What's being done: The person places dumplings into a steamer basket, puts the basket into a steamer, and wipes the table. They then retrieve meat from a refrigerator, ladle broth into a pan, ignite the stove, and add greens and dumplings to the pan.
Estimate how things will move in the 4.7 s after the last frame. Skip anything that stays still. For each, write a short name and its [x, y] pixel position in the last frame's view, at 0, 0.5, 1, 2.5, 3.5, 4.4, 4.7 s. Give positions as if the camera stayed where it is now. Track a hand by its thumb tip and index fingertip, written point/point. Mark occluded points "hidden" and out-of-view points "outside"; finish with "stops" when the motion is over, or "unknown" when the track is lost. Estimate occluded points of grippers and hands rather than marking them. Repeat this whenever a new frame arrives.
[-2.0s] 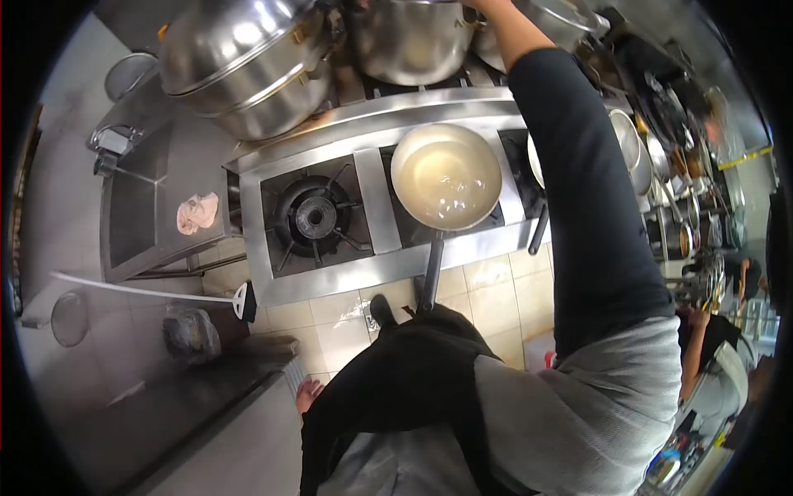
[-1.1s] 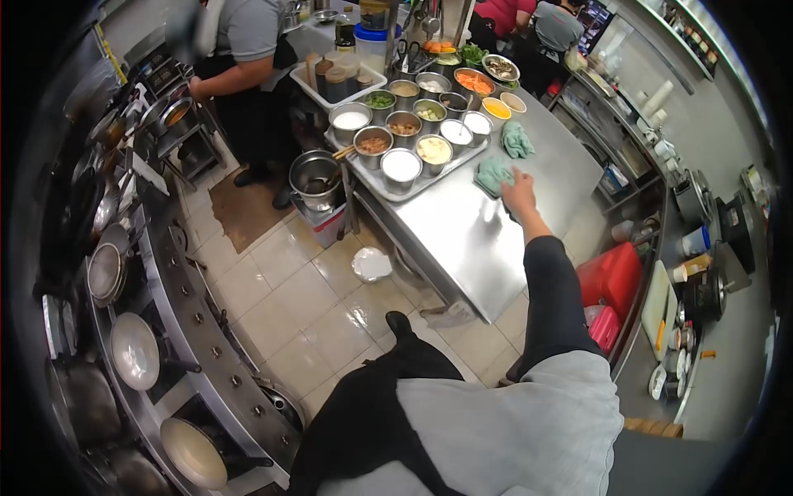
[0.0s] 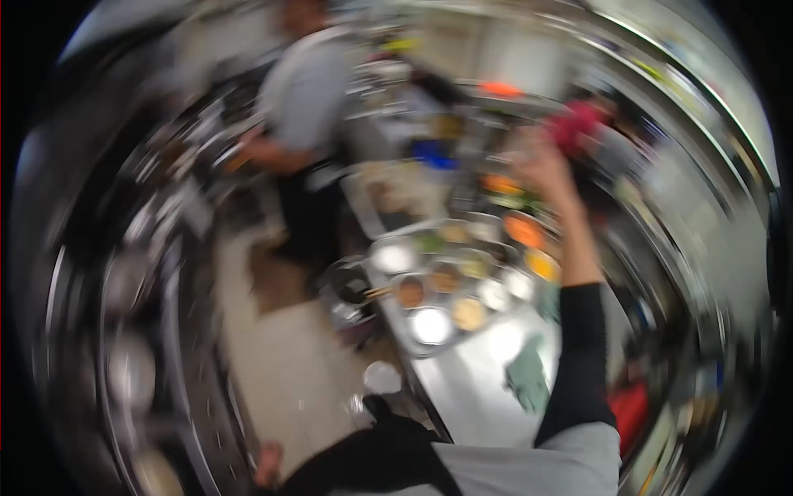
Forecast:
orange stove lighter: [499, 89] hidden hidden [184, 470] [492, 111] hidden hidden
small white food balls: hidden hidden hidden hidden [475, 219] [478, 236] [476, 238]

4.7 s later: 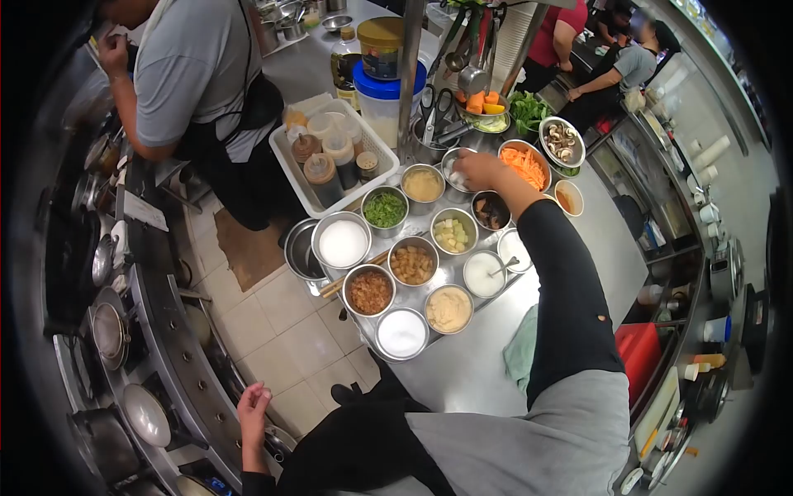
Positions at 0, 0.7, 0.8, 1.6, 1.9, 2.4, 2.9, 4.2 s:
small white food balls: [458, 177] [280, 348] [262, 383] hidden hidden hidden hidden hidden
bunch of bok choy: [528, 113] [528, 113] [528, 113] [528, 113] [528, 113] [535, 98] [541, 85] [149, 477]
left hand: [265, 390]/[261, 381] [242, 358]/[265, 347] [215, 396]/[228, 387] [173, 446]/[162, 441] [211, 412]/[196, 403] unknown
right hand: [468, 180]/[457, 169] [276, 378]/[259, 354] [244, 399]/[222, 373] [421, 286]/[431, 280] [569, 141]/[567, 145] unknown

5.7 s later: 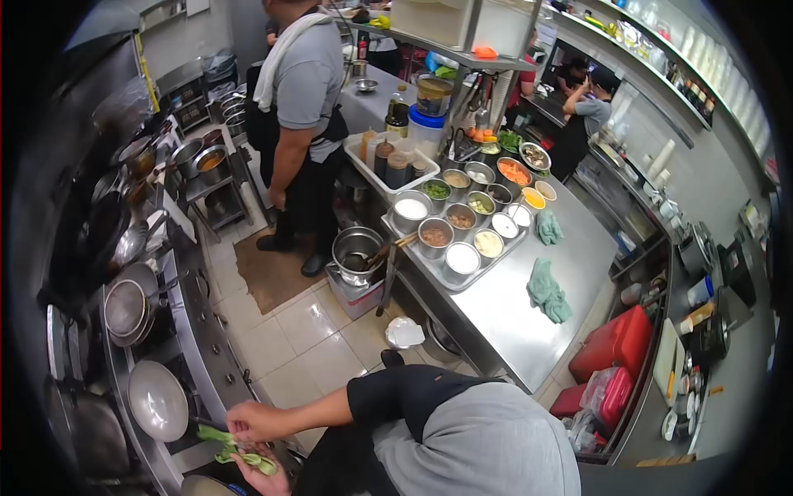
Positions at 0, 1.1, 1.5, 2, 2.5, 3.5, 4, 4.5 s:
bunch of bok choy: [235, 449] outside hidden hidden hidden hidden hidden hidden
gray refrigerator door: hidden hidden [657, 454] [657, 454] hidden [718, 367] [704, 387] [689, 407]
left hand: [233, 452]/[239, 438] [317, 405]/[307, 393] [504, 373]/[504, 361] [499, 364]/[499, 356] [510, 385]/[515, 380] [600, 401]/[610, 375] unknown
right hand: [239, 433]/[240, 429] [484, 386]/[484, 392] [519, 445]/[518, 444] outside outside unknown

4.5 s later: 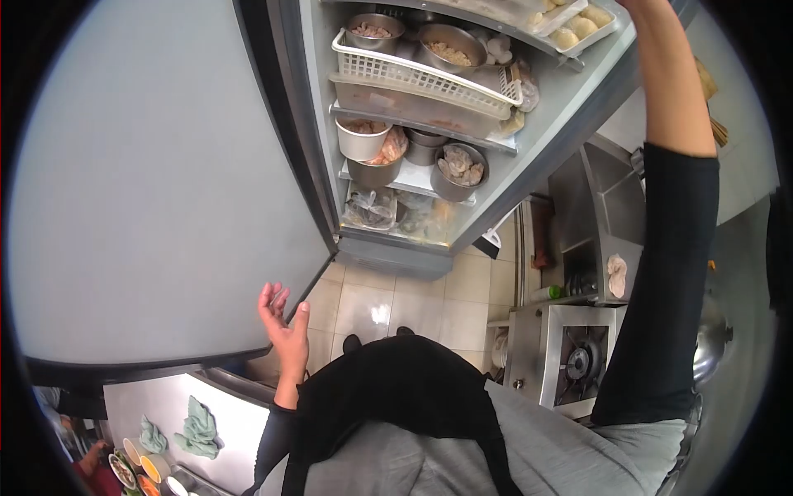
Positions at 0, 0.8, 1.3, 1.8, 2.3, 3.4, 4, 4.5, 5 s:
clear plastic dumpling container: outside outside outside outside outside outside [562, 275] [599, 265] [604, 262]
clear plastic lid: outside outside outside outside outside outside [593, 273] [618, 272] [617, 259]
left hand: [304, 301]/[270, 280] [317, 325]/[298, 308] [325, 341]/[310, 327] [326, 330]/[310, 312] [325, 332]/[306, 316] [306, 88]/[314, 49] [534, 249]/[532, 228] [600, 230]/[596, 229] [609, 222]/[608, 221]
right hand: outside [462, 186]/[478, 183] [462, 176]/[479, 170] [459, 189]/[484, 173] [473, 159]/[500, 145] outside/[641, 6] [605, 336]/[626, 333] [617, 310]/[623, 315] [629, 291]/[630, 299]

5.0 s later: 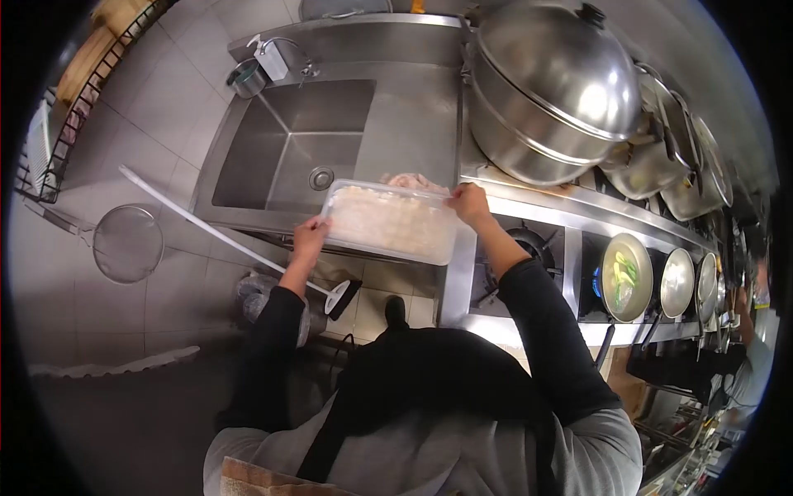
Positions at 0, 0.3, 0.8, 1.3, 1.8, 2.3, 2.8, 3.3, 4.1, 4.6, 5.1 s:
clear plastic dumpling container: [389, 224] [393, 216] [395, 213] [392, 215] [392, 215] [392, 215] [392, 215] [392, 215] [392, 215] [392, 215] [406, 219]
clear plastic lid: [389, 219] [392, 210] [394, 198] [372, 140] [365, 139] [365, 140] [364, 140] [365, 140] [366, 138] [373, 138] [406, 208]
handful of dumplings: hidden hidden hidden [424, 221] [418, 225] [418, 224] [427, 212] [404, 196] [412, 210] [600, 283] hidden
left hand: [329, 220]/[327, 216] [342, 211]/[331, 210] [347, 215]/[330, 215] [318, 163]/[319, 163] [322, 161]/[324, 162] [321, 161]/[321, 162] [319, 160]/[320, 162] [320, 161]/[320, 163] [324, 164]/[321, 163] [321, 163]/[320, 162] [348, 208]/[344, 196]
right hand: [443, 200]/[454, 194] [443, 185]/[464, 189] [434, 159]/[452, 162] [416, 206]/[425, 215] [403, 236]/[419, 231] [410, 227]/[417, 220] [421, 199]/[424, 197] [392, 192]/[406, 197] [403, 217]/[412, 209] [621, 275]/[610, 270] [475, 226]/[478, 223]

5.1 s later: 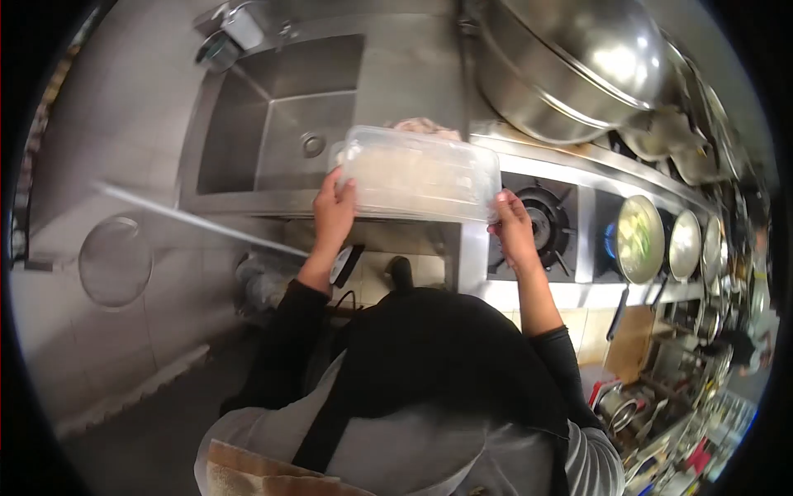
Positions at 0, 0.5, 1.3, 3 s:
clear plastic lid: [419, 174] [402, 175] [425, 233] hidden
left hand: [353, 180]/[345, 167] [335, 187]/[333, 182] outside outside
right hand: [500, 193]/[499, 187] [464, 204]/[467, 207] [524, 266]/[511, 231] unknown

